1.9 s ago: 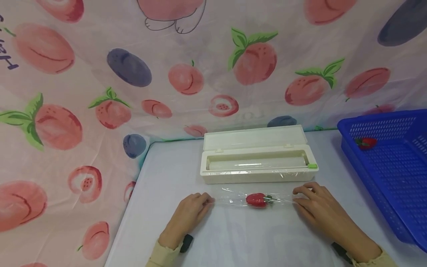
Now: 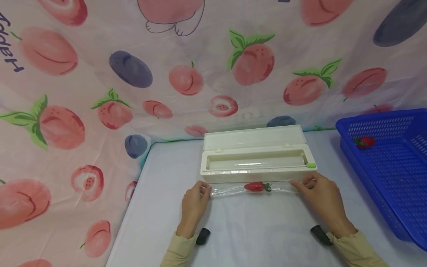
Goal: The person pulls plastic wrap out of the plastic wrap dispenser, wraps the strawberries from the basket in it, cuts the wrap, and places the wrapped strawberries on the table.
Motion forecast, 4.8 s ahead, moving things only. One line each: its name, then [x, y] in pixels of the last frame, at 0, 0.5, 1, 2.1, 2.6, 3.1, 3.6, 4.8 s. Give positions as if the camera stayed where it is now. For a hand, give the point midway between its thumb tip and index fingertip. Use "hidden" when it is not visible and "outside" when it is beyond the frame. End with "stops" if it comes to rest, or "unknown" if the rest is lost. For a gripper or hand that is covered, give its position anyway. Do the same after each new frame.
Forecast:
left hand: [211, 188] [212, 188] [212, 189] [213, 189] [212, 182] [233, 178] [254, 173] [309, 163]
right hand: [298, 183] [297, 184] [300, 183] [310, 176] [312, 164] [303, 161] [303, 161] [307, 163]

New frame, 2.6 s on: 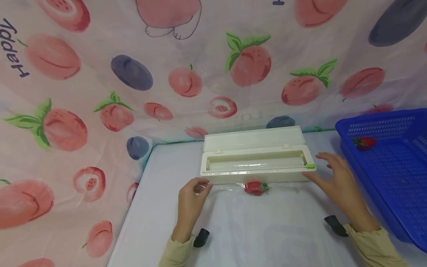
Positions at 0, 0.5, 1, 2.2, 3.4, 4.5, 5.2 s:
green slide cutter: [310, 166] [310, 166] [310, 166] [311, 166] hidden hidden [206, 171]
left hand: [212, 183] [232, 178] [253, 174] [308, 164] [309, 165] [238, 169] [207, 170]
right hand: [311, 165] [302, 162] [302, 162] [307, 164] stops

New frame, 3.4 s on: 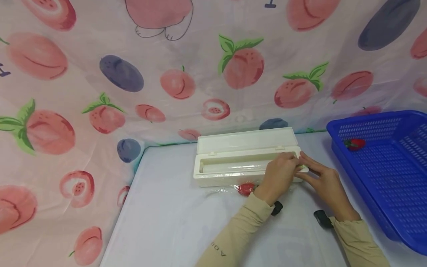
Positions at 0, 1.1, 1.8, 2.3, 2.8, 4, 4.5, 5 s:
red strawberry: [248, 189] [248, 189] [248, 189] [248, 189] [248, 189] [252, 191] [257, 196] [258, 198]
sheet of clear plastic wrap: [244, 190] [244, 190] [244, 190] [244, 190] [244, 190] [253, 190] [255, 194] [256, 195]
left hand: [301, 166] [232, 171] [201, 173] [208, 173] [244, 186] [253, 190] [256, 194] [258, 194]

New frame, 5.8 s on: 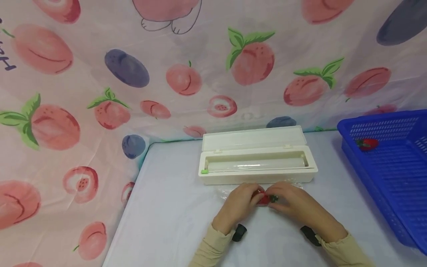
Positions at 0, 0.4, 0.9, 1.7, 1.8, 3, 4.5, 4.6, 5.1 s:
red strawberry: [264, 199] [264, 203] [262, 201] [263, 200] [263, 201] [261, 200] [266, 185] stops
sheet of clear plastic wrap: [264, 197] [264, 201] [262, 200] [263, 200] [263, 201] [263, 199] [265, 188] stops
left hand: [265, 195] [262, 196] [263, 202] [261, 198] [262, 197] [263, 198] [265, 183] stops
right hand: [269, 200] [266, 203] [265, 202] [265, 201] [265, 200] [272, 190] [272, 180] [272, 180] [267, 185]

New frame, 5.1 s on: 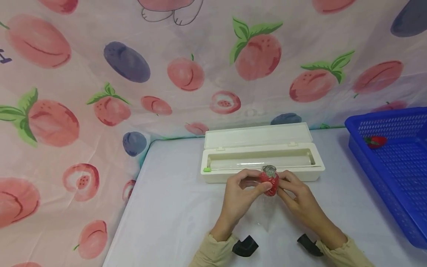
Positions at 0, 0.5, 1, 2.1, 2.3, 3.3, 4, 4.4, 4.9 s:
red strawberry: [270, 182] [266, 180] [264, 178] [262, 178] [260, 178] [260, 188] [266, 194] [268, 187] [268, 185]
sheet of clear plastic wrap: [270, 187] [266, 185] [264, 183] [262, 178] [260, 178] [262, 188] [266, 193] [268, 186] [268, 184]
left hand: [269, 179] [264, 176] [263, 174] [258, 177] [257, 178] [259, 188] [266, 196] [267, 189] [267, 186]

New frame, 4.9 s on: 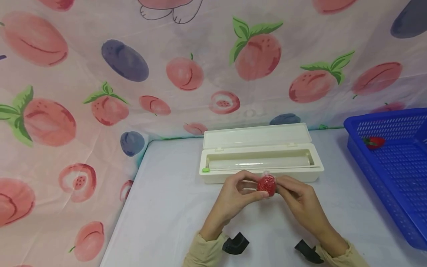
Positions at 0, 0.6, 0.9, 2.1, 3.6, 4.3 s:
left hand: [266, 187] [266, 188] [263, 184] [270, 188] [261, 178] [265, 179]

